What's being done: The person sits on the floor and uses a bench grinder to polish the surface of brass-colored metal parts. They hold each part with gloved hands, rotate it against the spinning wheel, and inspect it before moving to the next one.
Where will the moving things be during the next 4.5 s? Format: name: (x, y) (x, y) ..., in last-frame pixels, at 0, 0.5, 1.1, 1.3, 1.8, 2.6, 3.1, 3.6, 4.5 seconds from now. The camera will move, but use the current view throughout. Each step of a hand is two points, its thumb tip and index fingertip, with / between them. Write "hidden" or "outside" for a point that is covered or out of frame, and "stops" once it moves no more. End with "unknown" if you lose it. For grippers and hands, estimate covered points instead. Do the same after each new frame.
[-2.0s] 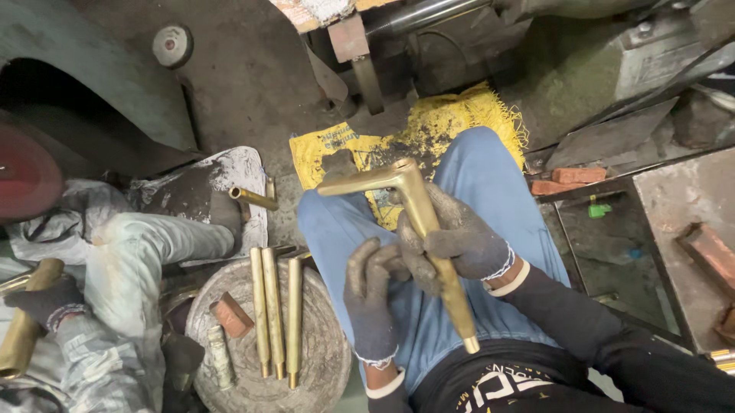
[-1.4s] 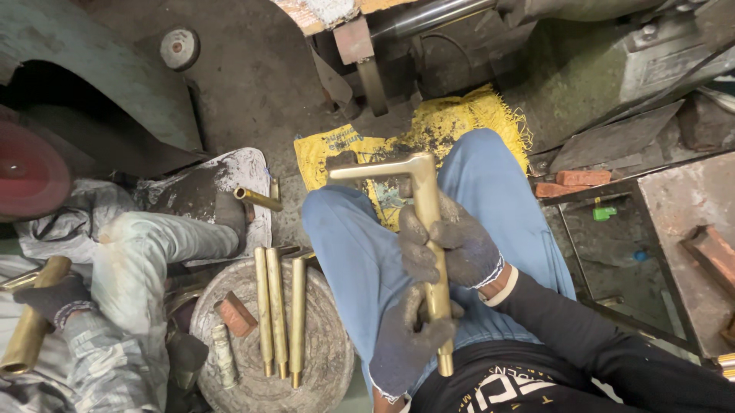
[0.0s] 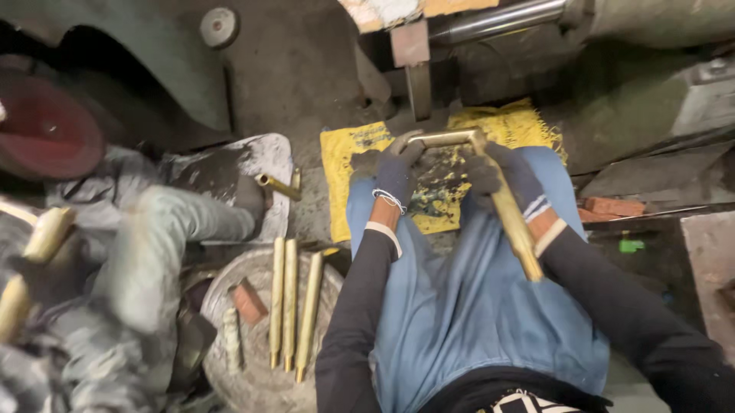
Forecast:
L-shaped brass faucet spout: (496, 184) (485, 164) (457, 158) (454, 156) (436, 167) (481, 261) (405, 198) (395, 169) (395, 164)
left hand: (417, 145)/(422, 135) (421, 135)/(425, 131) (388, 135)/(389, 134) (380, 139)/(384, 139) (371, 149)/(370, 133) (419, 266)/(416, 239) (366, 204)/(364, 201) (361, 175)/(359, 171) (359, 170)/(361, 164)
right hand: (488, 144)/(480, 159) (474, 124)/(472, 136) (443, 132)/(438, 140) (435, 132)/(431, 138) (431, 165)/(420, 163) (552, 158)/(493, 145) (460, 128)/(409, 154) (441, 135)/(399, 131) (450, 113)/(412, 121)

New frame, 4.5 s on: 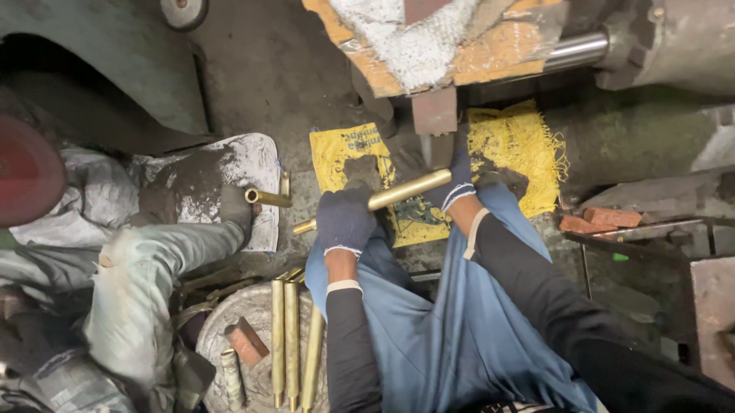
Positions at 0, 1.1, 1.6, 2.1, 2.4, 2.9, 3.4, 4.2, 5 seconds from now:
L-shaped brass faucet spout: (402, 192) (411, 234) outside outside outside (458, 409) (410, 228) (394, 193) (447, 266)
left hand: (363, 205)/(366, 199) (378, 253)/(382, 245) outside/(412, 409) outside outside/(402, 406) (394, 409)/(388, 376) (373, 243)/(374, 241) (284, 186)/(291, 191) (438, 265)/(438, 252)
right hand: (464, 129)/(419, 134) (435, 198)/(420, 195) (535, 334)/(448, 345) (516, 355)/(473, 368) (501, 329)/(471, 349) (501, 324)/(468, 323) (455, 181)/(446, 183) (413, 194)/(419, 194) (558, 313)/(560, 284)

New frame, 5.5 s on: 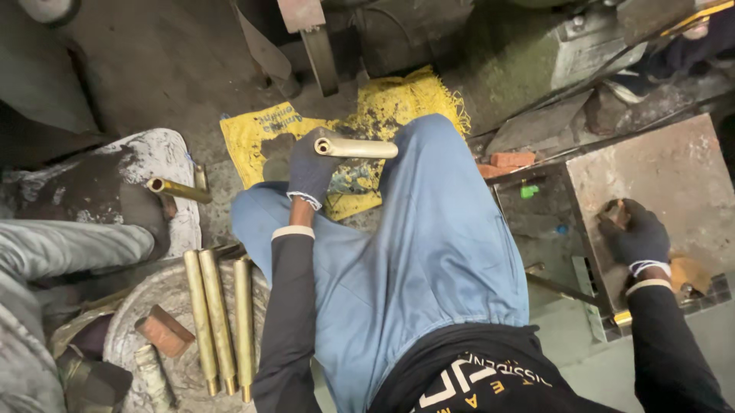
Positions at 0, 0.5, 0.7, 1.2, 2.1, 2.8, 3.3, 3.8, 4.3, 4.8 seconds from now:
L-shaped brass faucet spout: (348, 148) (329, 120) (321, 116) (318, 113) (354, 199) (327, 113) (324, 103) (314, 108) (325, 110) (325, 108)
long orange polishing compound bar: (617, 215) (368, 132) (343, 127) (359, 111) (609, 227) stops
left hand: (341, 153)/(337, 142) (338, 129)/(328, 122) (329, 123)/(323, 119) (325, 123)/(312, 113) (350, 197)/(347, 183) (327, 117)/(326, 108) (325, 112)/(318, 104) (316, 117)/(309, 110) (323, 123)/(311, 116) (326, 121)/(313, 117)
right hand: (600, 219)/(621, 201) (368, 121)/(359, 128) (332, 118)/(328, 124) (352, 114)/(352, 100) (394, 239)/(383, 202) (336, 121)/(339, 125) (334, 102)/(330, 102) (325, 105)/(325, 105) (331, 98)/(321, 104) (338, 100)/(348, 126)

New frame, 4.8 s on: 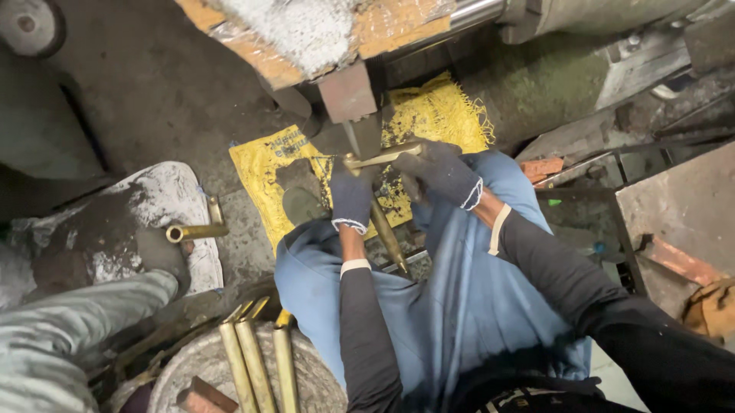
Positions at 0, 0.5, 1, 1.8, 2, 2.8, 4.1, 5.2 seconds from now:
L-shaped brass faucet spout: (377, 159) (365, 163) (349, 167) (418, 269) (389, 218) (374, 170) (364, 183) (431, 300)
left hand: (374, 168)/(357, 160) (357, 168)/(346, 157) (342, 176)/(328, 172) (425, 281)/(396, 268) (398, 233)/(369, 229) (392, 175)/(367, 172) (381, 181)/(360, 183) (479, 332)/(438, 302)
right hand: (398, 160)/(410, 187) (387, 161)/(387, 174) (371, 173)/(381, 196) (453, 242)/(421, 230) (418, 199)/(390, 191) (387, 152)/(377, 152) (378, 179)/(377, 173) (446, 319)/(433, 283)

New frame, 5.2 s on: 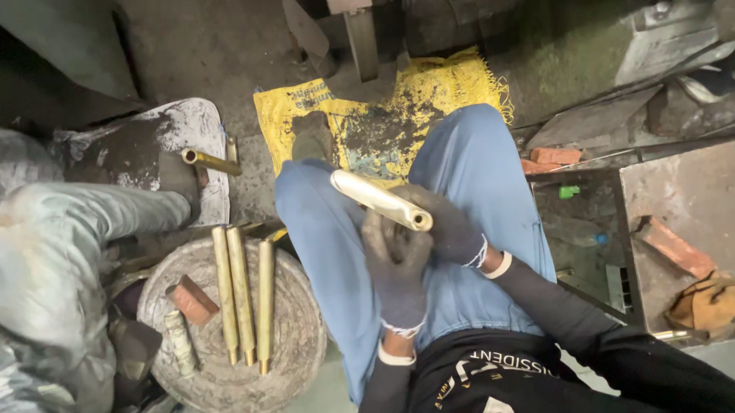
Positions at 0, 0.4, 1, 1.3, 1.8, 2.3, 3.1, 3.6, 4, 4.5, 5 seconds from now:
L-shaped brass faucet spout: (385, 202) (392, 216) (381, 126) (368, 88) (358, 81) (369, 85) (371, 84) (392, 73) (412, 159) (406, 140) (394, 84)
left hand: (421, 229)/(389, 199) (361, 229)/(338, 184) (372, 165)/(358, 147) (370, 106)/(360, 100) (359, 89)/(353, 84) (362, 90)/(354, 83) (353, 89)/(346, 88) (360, 78)/(370, 81) (367, 134)/(382, 115) (359, 131)/(372, 111) (359, 88)/(367, 80)
right hand: (399, 229)/(393, 194) (411, 236)/(404, 215) (393, 127)/(389, 108) (374, 95)/(379, 74) (361, 97)/(367, 90) (370, 98)/(373, 85) (374, 102)/(382, 86) (397, 95)/(409, 80) (415, 174)/(425, 155) (412, 161)/(418, 138) (394, 94)/(405, 84)

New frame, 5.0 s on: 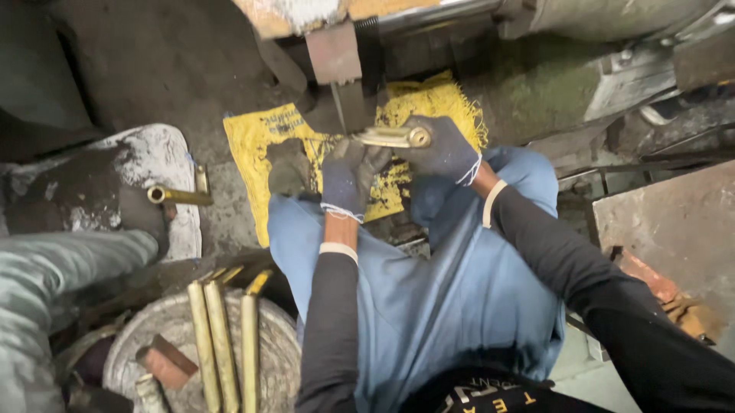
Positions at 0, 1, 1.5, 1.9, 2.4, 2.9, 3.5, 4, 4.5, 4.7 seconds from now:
L-shaped brass faucet spout: (394, 138) (387, 130) (369, 135) (398, 123) (378, 133) (357, 134) (400, 280) (416, 289) (375, 166) (364, 153)
left hand: (357, 140)/(365, 132) (348, 135)/(355, 138) (334, 139)/(340, 136) (355, 132)/(362, 138) (340, 141)/(338, 138) (322, 148)/(317, 138) (368, 236)/(385, 209) (383, 261)/(411, 221) (315, 125)/(372, 129) (301, 132)/(332, 132)
right hand: (396, 150)/(406, 139) (393, 143)/(395, 132) (372, 151)/(374, 141) (398, 135)/(397, 130) (382, 149)/(390, 142) (365, 143)/(369, 133) (393, 343)/(390, 300) (400, 349)/(400, 307) (356, 202)/(361, 189) (348, 176)/(353, 169)

